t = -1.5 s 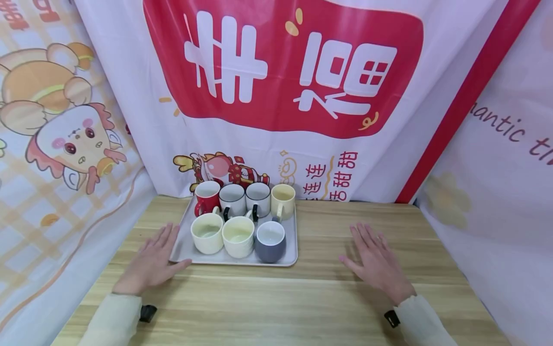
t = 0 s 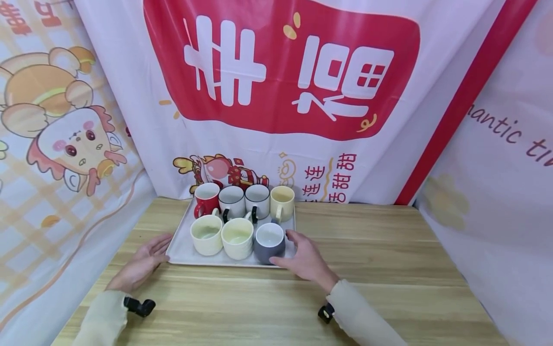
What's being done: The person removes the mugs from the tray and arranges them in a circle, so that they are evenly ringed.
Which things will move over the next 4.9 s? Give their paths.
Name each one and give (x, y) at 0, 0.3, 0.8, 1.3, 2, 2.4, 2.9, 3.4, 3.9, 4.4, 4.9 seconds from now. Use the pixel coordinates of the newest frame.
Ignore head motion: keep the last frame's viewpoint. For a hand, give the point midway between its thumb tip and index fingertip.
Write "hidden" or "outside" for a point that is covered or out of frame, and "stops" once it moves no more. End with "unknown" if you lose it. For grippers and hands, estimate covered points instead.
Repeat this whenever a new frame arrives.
dark gray mug: (270, 243) (270, 243) (270, 242) (270, 243) (290, 238) (314, 231) (318, 230) stops
right hand: (272, 245) (268, 240) (263, 237) (263, 237) (284, 233) (308, 227) (312, 225) (312, 224) (313, 223) (317, 222) (318, 217)

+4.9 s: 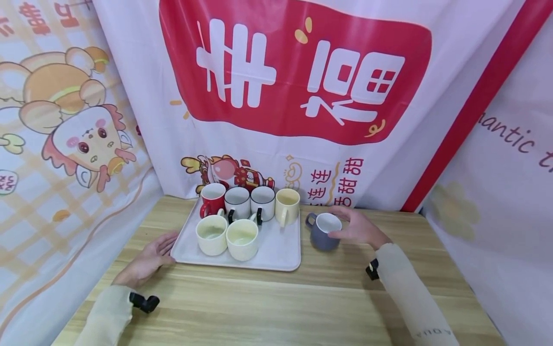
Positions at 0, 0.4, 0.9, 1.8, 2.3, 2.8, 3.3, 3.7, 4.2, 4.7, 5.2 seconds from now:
wide cream mug: (242, 240) (242, 240) (242, 240) (242, 239) (243, 240) (244, 242) (272, 240) (320, 230) (363, 235) (360, 246) (360, 246)
right hand: (323, 221) (303, 222) (262, 232) (237, 234) (237, 233) (239, 236) (266, 234) (312, 223) (355, 228) (355, 239) (354, 239)

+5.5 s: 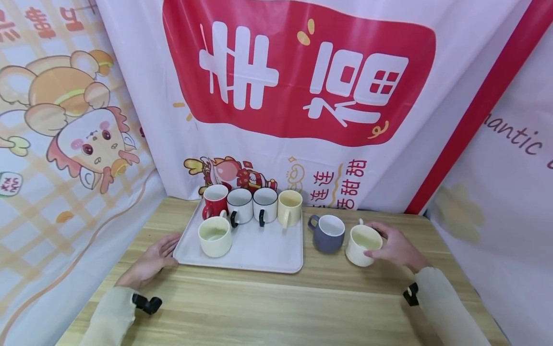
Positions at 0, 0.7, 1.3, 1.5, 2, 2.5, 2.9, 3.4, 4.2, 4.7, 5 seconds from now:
wide cream mug: (364, 245) (362, 237) (359, 231) stops
right hand: (358, 238) (360, 232) (359, 227) (356, 225) (356, 224) (343, 214) (299, 217) (248, 225) (212, 230) stops

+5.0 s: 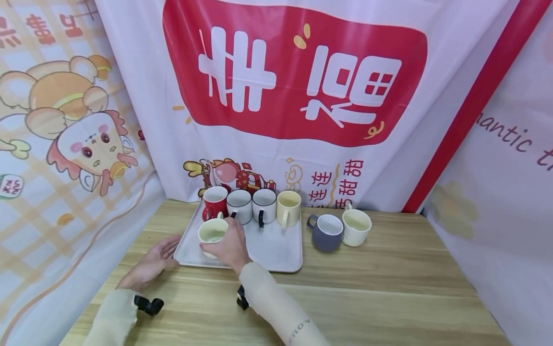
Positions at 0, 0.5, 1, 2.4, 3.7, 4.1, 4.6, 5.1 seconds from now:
wide cream mug: (213, 237) (224, 243) (255, 251) (392, 250) (385, 233) stops
right hand: (208, 231) (217, 237) (249, 244) (386, 242) (380, 226) (379, 226) (382, 222) (341, 213)

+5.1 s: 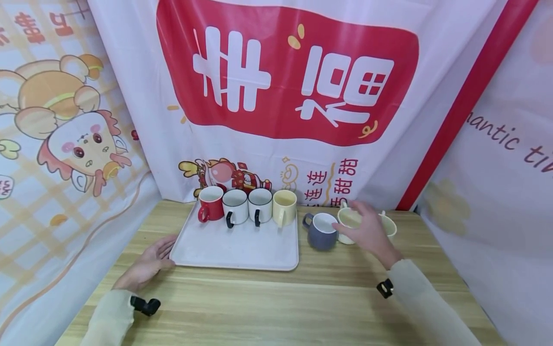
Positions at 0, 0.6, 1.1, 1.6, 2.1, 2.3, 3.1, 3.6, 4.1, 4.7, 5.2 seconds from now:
tall pale yellow mug: (284, 207) (284, 207) (284, 207) (284, 206) (284, 210) (284, 213) (283, 228) (312, 252) (363, 268) (388, 268) (390, 263)
right hand: (337, 212) (282, 220) (274, 224) (269, 220) (275, 215) (279, 217) (288, 229) (325, 251) (381, 268) (404, 270) unknown

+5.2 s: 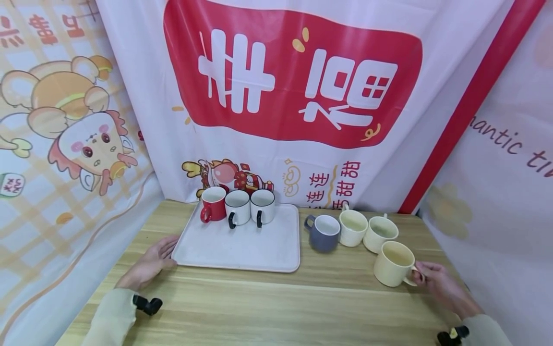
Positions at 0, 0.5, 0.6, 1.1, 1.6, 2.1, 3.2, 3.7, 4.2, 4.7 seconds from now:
white mug with black rim and handle: (263, 207) (263, 207) (263, 207) (263, 207) (263, 207) (263, 207) (263, 207) (263, 205) (263, 210) (267, 220)

